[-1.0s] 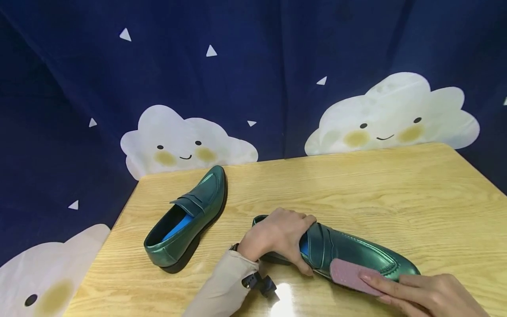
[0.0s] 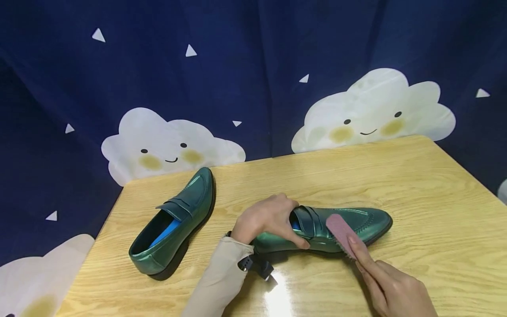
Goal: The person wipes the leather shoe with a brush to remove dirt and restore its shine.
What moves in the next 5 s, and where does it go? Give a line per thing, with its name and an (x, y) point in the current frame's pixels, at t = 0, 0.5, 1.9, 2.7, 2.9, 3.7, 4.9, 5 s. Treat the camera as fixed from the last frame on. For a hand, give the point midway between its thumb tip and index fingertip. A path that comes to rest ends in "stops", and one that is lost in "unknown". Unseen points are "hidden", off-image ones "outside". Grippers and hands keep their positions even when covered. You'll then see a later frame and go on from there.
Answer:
pink shoe brush: (377, 230) (357, 240) (375, 232) (387, 229) (375, 230) (348, 234) (340, 221) (333, 219)
left hand: (304, 231) (303, 233) (301, 240) stops

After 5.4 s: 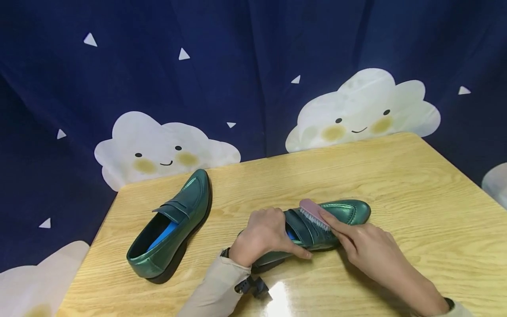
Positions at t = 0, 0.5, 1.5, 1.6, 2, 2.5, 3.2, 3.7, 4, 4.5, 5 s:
green leather loafer: (307, 228) (312, 240) stops
pink shoe brush: (322, 217) (315, 224) (303, 229) (310, 223) (306, 230) (311, 227) (317, 231) (313, 234) (317, 232) (321, 232) (312, 238)
left hand: (296, 246) (294, 252) (297, 242) (298, 238) (299, 236) (299, 238) (300, 237) (299, 238) (299, 238) (296, 245) (296, 248)
right hand: (327, 224) (323, 229) (315, 233) (317, 229) (318, 238) (320, 234) (326, 239) (324, 246) (326, 247) (327, 244) (322, 252)

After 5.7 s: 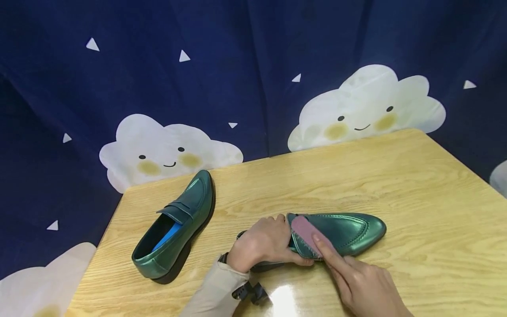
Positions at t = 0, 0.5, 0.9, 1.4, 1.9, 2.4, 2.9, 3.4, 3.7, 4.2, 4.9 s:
green leather loafer: (313, 238) (313, 237) (312, 238) (312, 238) (312, 238) (313, 238) (316, 239) (323, 234) (322, 214) (329, 222) (331, 233)
pink shoe brush: (312, 239) (321, 233) (329, 228) (339, 225) (344, 224) (345, 224) (342, 222) (332, 216) (334, 209) (333, 215) (293, 237)
left hand: (300, 245) (299, 246) (299, 246) (300, 245) (301, 241) (296, 246) (297, 243) (304, 232) (308, 214) (312, 219) (278, 246)
right hand: (321, 250) (324, 247) (338, 237) (348, 234) (349, 232) (349, 232) (347, 230) (337, 228) (341, 225) (344, 227) (299, 247)

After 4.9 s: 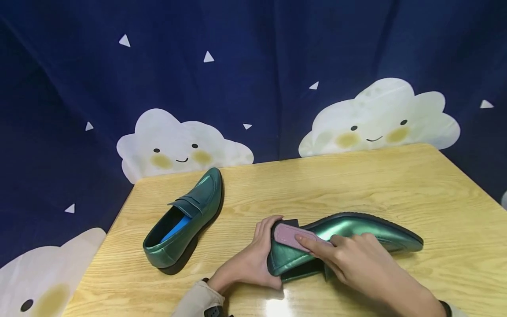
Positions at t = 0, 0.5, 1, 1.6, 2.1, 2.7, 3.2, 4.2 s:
pink shoe brush: (302, 240) (290, 267) (292, 260) (301, 251) (294, 277) (318, 251) (325, 249) (339, 245)
left hand: (285, 248) (282, 250) (282, 250) (282, 250) (283, 250) (282, 249) (286, 248) (299, 244)
right hand: (308, 250) (299, 261) (301, 263) (309, 263) (307, 277) (324, 270) (335, 258) (348, 259)

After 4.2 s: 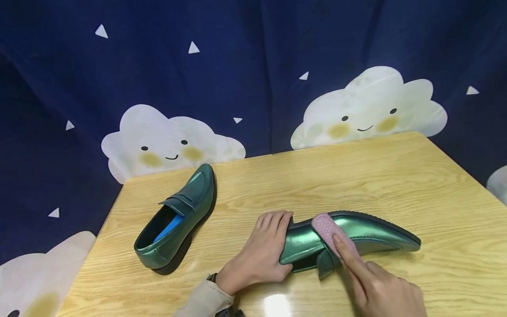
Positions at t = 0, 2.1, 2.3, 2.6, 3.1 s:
pink shoe brush: (334, 237) (409, 224) (377, 225) (380, 224) (346, 234)
left hand: (294, 237) (295, 225) (295, 224) (294, 226) (295, 231)
right hand: (343, 250) (409, 231) (390, 235) (385, 235) (361, 242)

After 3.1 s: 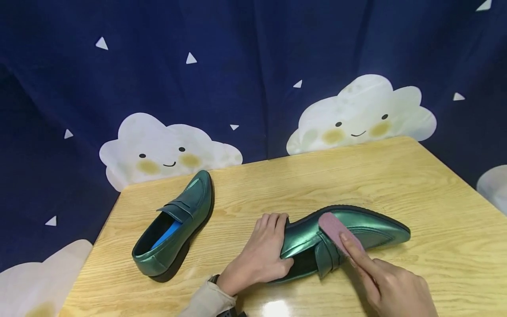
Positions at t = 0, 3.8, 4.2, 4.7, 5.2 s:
green leather loafer: (330, 239) (331, 248) (327, 228) (261, 214) (218, 220)
pink shoe brush: (341, 236) hidden (383, 207) (391, 204) (373, 222)
left hand: (291, 234) (280, 256) (271, 226) (222, 230) (190, 251)

